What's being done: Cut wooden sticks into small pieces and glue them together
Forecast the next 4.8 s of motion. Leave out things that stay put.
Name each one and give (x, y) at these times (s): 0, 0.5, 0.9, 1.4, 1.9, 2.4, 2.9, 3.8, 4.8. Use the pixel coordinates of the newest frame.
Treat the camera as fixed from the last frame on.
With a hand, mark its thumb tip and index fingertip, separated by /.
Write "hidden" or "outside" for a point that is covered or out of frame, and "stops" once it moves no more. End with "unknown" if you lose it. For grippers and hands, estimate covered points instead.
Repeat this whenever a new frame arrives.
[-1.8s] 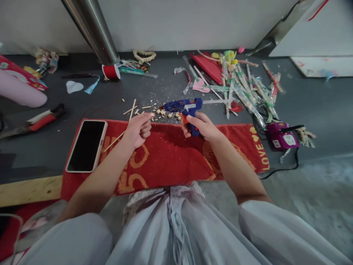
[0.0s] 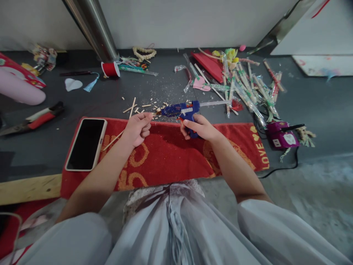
blue hot glue gun: (184, 112) (184, 111) (186, 111) (186, 111) (185, 111) (188, 111) (204, 110) (208, 119) (208, 119)
short wooden stick piece: (153, 114) (153, 114) (153, 114) (153, 114) (154, 115) (154, 115) (153, 113) (158, 118) (159, 118)
left hand: (155, 115)/(148, 120) (155, 115)/(148, 119) (155, 116)/(147, 120) (155, 116)/(147, 120) (155, 117)/(149, 119) (155, 116)/(148, 120) (155, 115)/(150, 118) (160, 120)/(156, 120) (161, 120)/(157, 121)
right hand: (182, 121)/(184, 128) (183, 121)/(184, 127) (183, 121)/(184, 127) (184, 121)/(185, 127) (184, 122)/(183, 127) (186, 120)/(186, 126) (203, 118)/(203, 110) (174, 105)/(173, 107) (171, 107)/(170, 107)

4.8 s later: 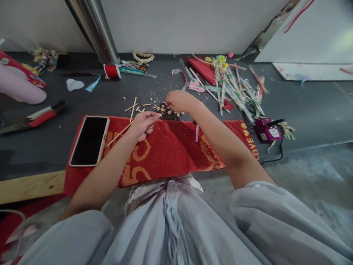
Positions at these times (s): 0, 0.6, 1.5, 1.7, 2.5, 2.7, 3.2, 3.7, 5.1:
right hand: (170, 105)/(169, 106) (174, 103)/(171, 103) (165, 116)/(164, 112) (167, 115)/(164, 113) (170, 117)/(165, 116) (168, 117)/(165, 116) (166, 119)/(164, 113) (167, 117)/(163, 113) (166, 116)/(165, 118)

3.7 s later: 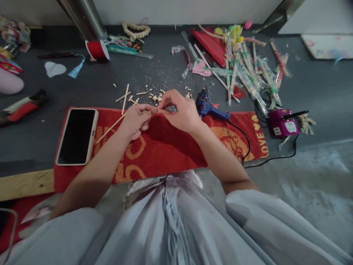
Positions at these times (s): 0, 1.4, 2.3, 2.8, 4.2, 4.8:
right hand: (162, 110)/(158, 105) (161, 108)/(160, 111) (161, 109)/(159, 113) (158, 111)/(159, 109) (158, 115)/(156, 114) (157, 112)/(159, 113)

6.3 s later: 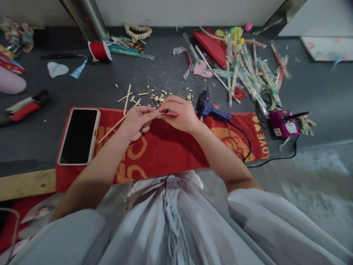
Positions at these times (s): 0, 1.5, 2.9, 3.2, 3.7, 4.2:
blue hot glue gun: (208, 107) (204, 105) (189, 101) (186, 104) stops
short wooden stick piece: (159, 113) (158, 110) (149, 102) (151, 103) (151, 104) (152, 106)
short wooden stick piece: (161, 113) (159, 111) (150, 102) (153, 104) (152, 105) (153, 107)
left hand: (161, 114)/(156, 115) (160, 114)/(157, 113) (151, 104)/(148, 106) (152, 106)/(148, 108) (155, 109)/(150, 108) (155, 110)/(151, 108)
right hand: (158, 115)/(158, 113) (207, 114)/(212, 106) (183, 113)/(182, 114) (180, 117)/(183, 120) (180, 118)/(185, 124) (180, 119)/(186, 123)

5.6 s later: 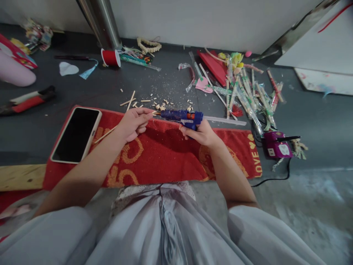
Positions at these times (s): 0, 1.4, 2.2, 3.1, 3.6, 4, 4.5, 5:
blue hot glue gun: (185, 117) (208, 111) (208, 119) stops
short wooden stick piece: hidden hidden hidden (168, 113) (163, 116) (164, 116) (162, 114) (159, 116)
right hand: (179, 129)/(182, 132) (212, 120)/(210, 110) (177, 101)/(173, 103) (172, 110)/(169, 111) (167, 118)/(163, 113) (169, 117)/(162, 113) (163, 116)/(160, 111) (166, 116)/(159, 113)

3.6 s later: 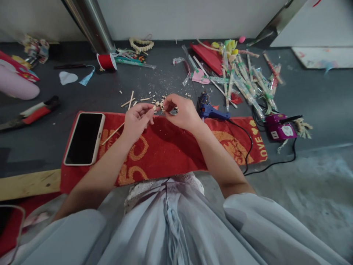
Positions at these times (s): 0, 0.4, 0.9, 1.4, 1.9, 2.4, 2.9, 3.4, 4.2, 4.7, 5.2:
short wooden stick piece: (155, 107) (156, 109) (155, 109) (158, 112) (159, 114) (159, 113) (159, 114) (159, 115) (159, 115) (159, 115) (158, 111)
left hand: (155, 109)/(154, 108) (156, 110)/(156, 109) (155, 109)/(155, 108) (160, 112)/(158, 114) (160, 115)/(157, 115) (159, 113)/(155, 115) (161, 115)/(156, 116) (161, 116)/(156, 117) (161, 118)/(156, 118) (160, 117)/(157, 116) (156, 115)/(156, 111)
right hand: (168, 113)/(163, 109) (169, 112)/(163, 108) (164, 111)/(160, 107) (166, 111)/(160, 109) (165, 113)/(158, 111) (165, 112)/(161, 112) (164, 112)/(160, 116) (164, 112)/(160, 117) (165, 113)/(161, 118) (165, 111)/(161, 116) (159, 113)/(159, 113)

